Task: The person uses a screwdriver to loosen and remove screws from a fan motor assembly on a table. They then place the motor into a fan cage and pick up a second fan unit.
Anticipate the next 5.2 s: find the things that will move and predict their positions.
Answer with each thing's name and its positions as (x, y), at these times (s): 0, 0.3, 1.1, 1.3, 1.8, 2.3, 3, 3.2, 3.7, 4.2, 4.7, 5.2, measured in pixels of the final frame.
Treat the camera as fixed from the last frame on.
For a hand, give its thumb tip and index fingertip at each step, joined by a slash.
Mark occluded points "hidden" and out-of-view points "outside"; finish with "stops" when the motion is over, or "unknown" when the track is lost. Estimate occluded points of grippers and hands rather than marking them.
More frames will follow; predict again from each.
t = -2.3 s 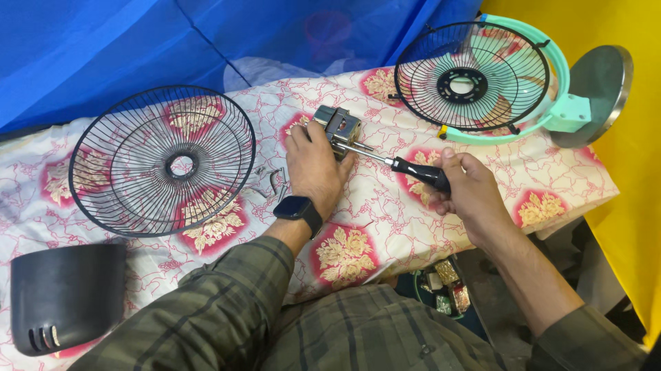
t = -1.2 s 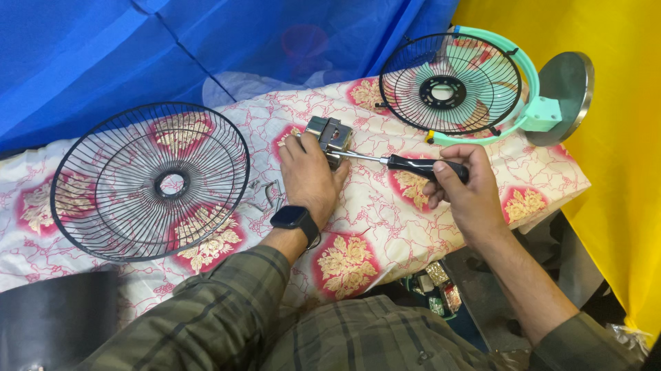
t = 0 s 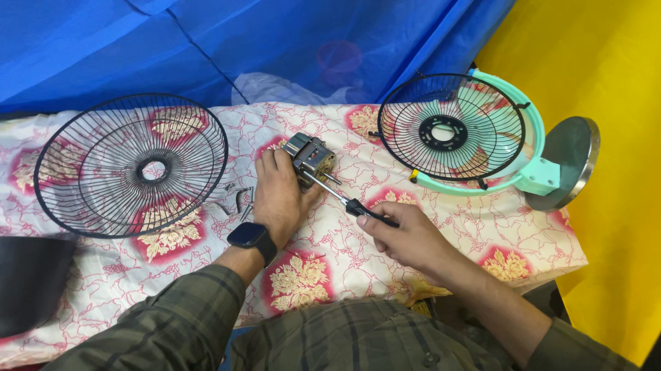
black-handled screwdriver: (351, 205) (350, 208) (355, 210) (357, 201) (355, 208) (350, 206) (353, 191) (354, 190) (350, 194) (353, 196) stops
right hand: (359, 220)/(365, 232) (358, 228)/(365, 226) (361, 225)/(364, 235) (370, 216)/(376, 217) (365, 202)/(360, 226) (353, 216)/(359, 227) (358, 196)/(371, 214) (359, 196)/(372, 214) (355, 195)/(368, 216) (354, 194)/(371, 216) (358, 194)/(369, 212) (353, 200)/(370, 215)

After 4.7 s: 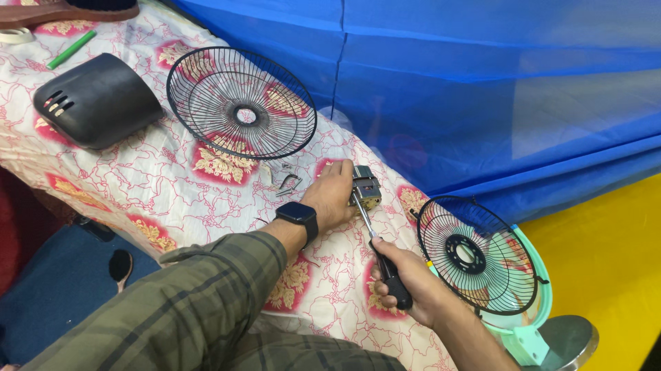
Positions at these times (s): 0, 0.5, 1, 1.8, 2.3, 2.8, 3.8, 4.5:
black-handled screwdriver: (378, 244) (380, 242) (379, 244) (403, 242) (386, 262) (394, 261) (390, 269) (384, 266)
left hand: (355, 210)/(348, 173) (357, 212)/(349, 175) (357, 211)/(350, 174) (362, 206)/(346, 158) (361, 200)/(351, 161) (369, 213)/(357, 174) (383, 165)/(373, 173) (356, 174)/(369, 162)
right hand: (382, 243)/(380, 264) (375, 245)/(378, 267) (380, 244)/(378, 265) (389, 253)/(401, 269) (374, 276)/(384, 292) (385, 274)/(393, 284) (380, 281)/(390, 298) (373, 279)/(383, 293)

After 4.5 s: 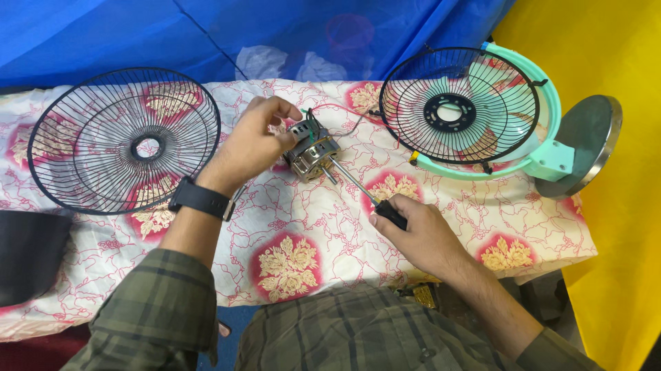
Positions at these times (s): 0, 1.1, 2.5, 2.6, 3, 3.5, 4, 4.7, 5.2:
black-handled screwdriver: (376, 202) (368, 188) (368, 180) (367, 181) (368, 182) (367, 183) (366, 183) (370, 181) (372, 177)
metal fan motor with wires: (310, 147) (321, 140) stops
left hand: (291, 140)/(295, 118) (329, 157)/(303, 124) stops
right hand: (373, 221)/(391, 225) (377, 210)/(378, 195) (386, 198)/(392, 198) (383, 188)/(387, 200) (383, 191)/(384, 213) (379, 200)/(384, 211) (375, 210)/(395, 205) (398, 180)/(397, 207) (405, 183)/(401, 209)

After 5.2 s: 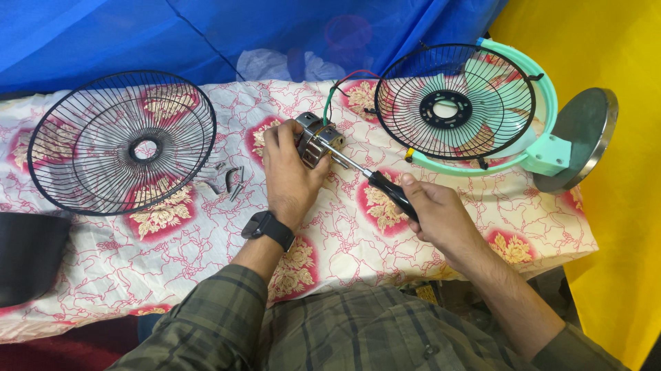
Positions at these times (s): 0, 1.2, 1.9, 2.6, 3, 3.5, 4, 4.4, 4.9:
black-handled screwdriver: (372, 176) (372, 173) (373, 170) (374, 163) (373, 161) (372, 164) (375, 156) stops
right hand: (404, 182)/(401, 207) (400, 194)/(407, 194) (407, 187)/(419, 177) (424, 172)/(418, 174) (424, 166)/(428, 167) (430, 163)/(425, 167) (410, 168)/(430, 151) (400, 181)/(426, 156) (421, 167)/(440, 139)

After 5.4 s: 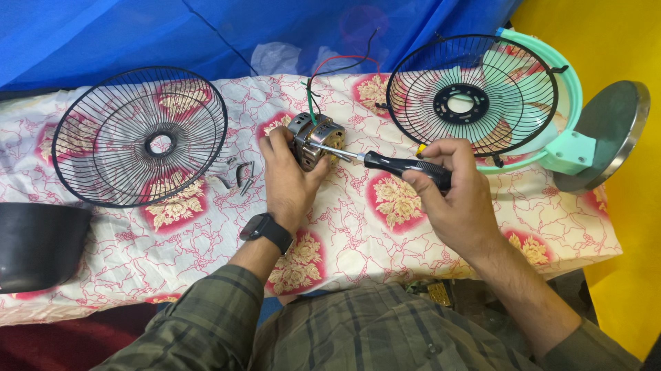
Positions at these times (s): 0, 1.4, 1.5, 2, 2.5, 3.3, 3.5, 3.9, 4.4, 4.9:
black-handled screwdriver: (373, 160) (377, 154) (379, 154) (379, 154) (385, 150) (376, 158) (372, 164) (378, 166) (382, 162) (388, 156)
left hand: (327, 162)/(289, 134) (328, 158)/(294, 128) (330, 160)/(296, 127) (331, 159)/(296, 128) (331, 159)/(298, 125) (330, 152)/(295, 122) (329, 153)/(296, 121) (332, 157)/(300, 121) stops
right hand: (408, 172)/(429, 153) (422, 165)/(433, 157) (432, 155)/(432, 162) (423, 155)/(429, 150) (424, 159)/(442, 140) (396, 184)/(424, 166) (398, 180)/(405, 194) (397, 190)/(421, 177) (417, 185)/(440, 166) (427, 168)/(442, 156)

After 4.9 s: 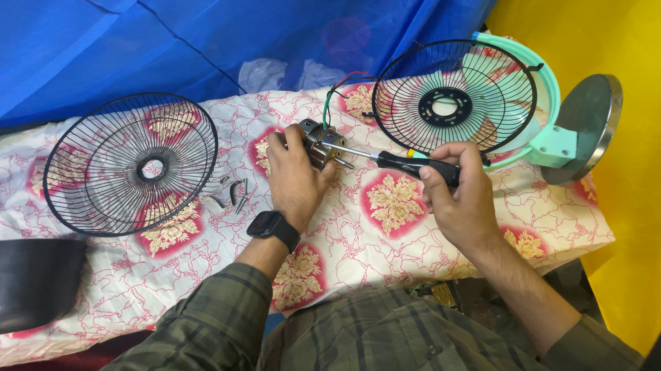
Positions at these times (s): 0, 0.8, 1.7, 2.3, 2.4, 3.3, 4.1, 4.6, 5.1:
black-handled screwdriver: (384, 160) (369, 178) (374, 176) (371, 180) (371, 180) (365, 182) (368, 181) (369, 183) (393, 170)
left hand: (331, 167)/(299, 132) (326, 165)/(294, 123) (333, 163)/(309, 123) (331, 160)/(315, 125) (330, 163)/(315, 127) (326, 164)/(307, 125) (323, 166)/(303, 124) (326, 167)/(311, 124) (327, 167)/(291, 119)
right hand: (423, 169)/(436, 156) (387, 205)/(390, 188) (393, 195)/(398, 186) (391, 189)/(380, 204) (376, 203)/(382, 206) (378, 183)/(371, 205) (371, 186)/(372, 208) (378, 185)/(376, 206) (401, 187)/(406, 197)

